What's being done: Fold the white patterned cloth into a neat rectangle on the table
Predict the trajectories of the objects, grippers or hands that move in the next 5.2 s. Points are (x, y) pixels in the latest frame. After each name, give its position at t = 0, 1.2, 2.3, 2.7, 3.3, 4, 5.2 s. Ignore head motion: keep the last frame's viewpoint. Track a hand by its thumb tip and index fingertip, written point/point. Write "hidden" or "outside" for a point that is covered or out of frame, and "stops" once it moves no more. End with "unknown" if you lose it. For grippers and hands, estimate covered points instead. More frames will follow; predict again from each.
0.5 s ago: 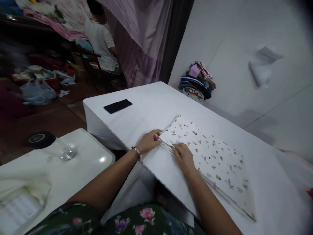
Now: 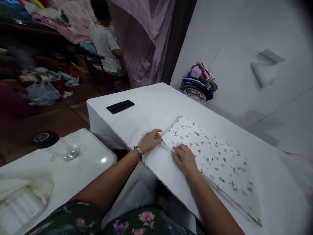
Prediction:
white patterned cloth: (210, 159) (210, 161) (211, 160) (211, 160) (212, 161) (213, 161) (205, 152)
left hand: (160, 140)/(163, 133) (159, 141)/(160, 142) (160, 142)/(160, 142) (159, 140)/(159, 142) (162, 139)/(158, 142) (160, 141)/(159, 142) (169, 135)/(164, 131)

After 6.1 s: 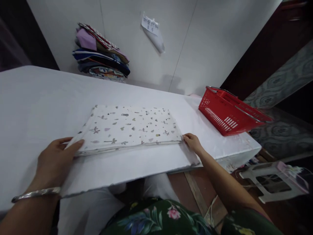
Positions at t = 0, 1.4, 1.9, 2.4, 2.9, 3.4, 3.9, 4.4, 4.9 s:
white patterned cloth: (133, 126) (133, 127) (135, 128) (135, 131) (138, 133) (139, 133) (139, 133) (146, 134) (139, 135)
left hand: (84, 141)/(74, 140) (83, 141)/(74, 140) (85, 143)/(78, 141) (84, 148)/(74, 144) (109, 119)/(102, 112) (112, 118)/(105, 112) (113, 118)/(108, 111) (114, 119)/(109, 113) (101, 108)/(98, 111)
right hand: (183, 136)/(183, 139) (176, 138)/(182, 140) (182, 136)/(186, 136) (181, 142)/(183, 139) (174, 119)/(174, 120) (169, 109)/(169, 112) (171, 111)/(170, 113) (169, 111)/(171, 112) (162, 115)/(163, 110)

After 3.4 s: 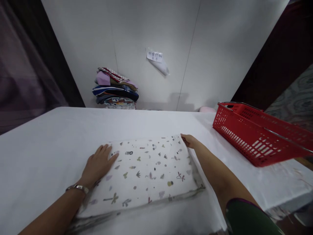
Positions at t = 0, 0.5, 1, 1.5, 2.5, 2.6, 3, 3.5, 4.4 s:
white patterned cloth: (145, 170) (146, 169) (154, 169) (145, 172) (149, 170) (149, 170) (147, 170) (149, 170) (149, 178)
left hand: (116, 155)/(112, 147) (118, 155)/(114, 146) (118, 156)/(115, 148) (107, 144)/(105, 147) (105, 150)/(101, 154) (104, 156)/(100, 160) (100, 169)/(97, 161) (97, 181)/(92, 179) (71, 215)/(75, 214)
right hand: (178, 134)/(179, 138) (181, 136)/(180, 137) (179, 136)/(182, 136) (171, 144)/(172, 136) (172, 149)/(174, 142) (172, 149)/(174, 142) unknown

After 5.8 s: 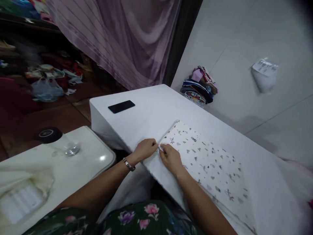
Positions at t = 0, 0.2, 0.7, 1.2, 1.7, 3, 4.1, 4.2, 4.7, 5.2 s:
white patterned cloth: (206, 166) (208, 166) (208, 166) (205, 163) (197, 159) (198, 156) (202, 153) (204, 153) (207, 155) (209, 161)
left hand: (156, 145)/(156, 148) (159, 142)/(156, 147) (170, 136)/(167, 134) (175, 139)/(174, 132) (179, 131)/(176, 128) (184, 120)/(181, 119) (188, 125)/(183, 118) (185, 128)/(181, 121) (180, 135)/(176, 125) (185, 138)/(184, 127)
right hand: (162, 151)/(160, 147) (160, 152)/(159, 148) (160, 155)/(157, 151) (196, 154)/(193, 148) (208, 159)/(208, 153) (239, 158)/(240, 159) unknown

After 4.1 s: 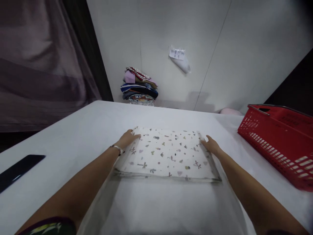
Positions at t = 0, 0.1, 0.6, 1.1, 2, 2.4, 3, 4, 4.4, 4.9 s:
white patterned cloth: (168, 152) (169, 151) (169, 154) (172, 160) (172, 160) (172, 160) (169, 161) (169, 155) (168, 156) (167, 158)
left hand: (140, 135)/(134, 130) (138, 142)/(132, 135) (134, 153)/(126, 145) (138, 156)/(132, 144) (144, 150)/(140, 142) (151, 134)/(146, 128) (148, 136)/(143, 129) (131, 161)/(128, 150) (124, 167)/(116, 162) (127, 164)/(120, 162)

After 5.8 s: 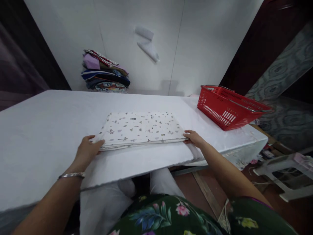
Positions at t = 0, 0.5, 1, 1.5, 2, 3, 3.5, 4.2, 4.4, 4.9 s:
left hand: (105, 140)/(95, 136) (120, 142)/(119, 138) (133, 143)/(135, 142) (139, 144)/(141, 142) (139, 142)/(140, 143) (142, 140)/(148, 137) (156, 141)/(153, 139) (153, 139)/(154, 140) stops
right hand: (182, 134)/(183, 132) (178, 138)/(176, 135) (176, 139)/(173, 139) (177, 143)/(173, 141) (178, 135)/(175, 134) (181, 137)/(179, 139) (177, 138)/(174, 136) (176, 138)/(173, 137) stops

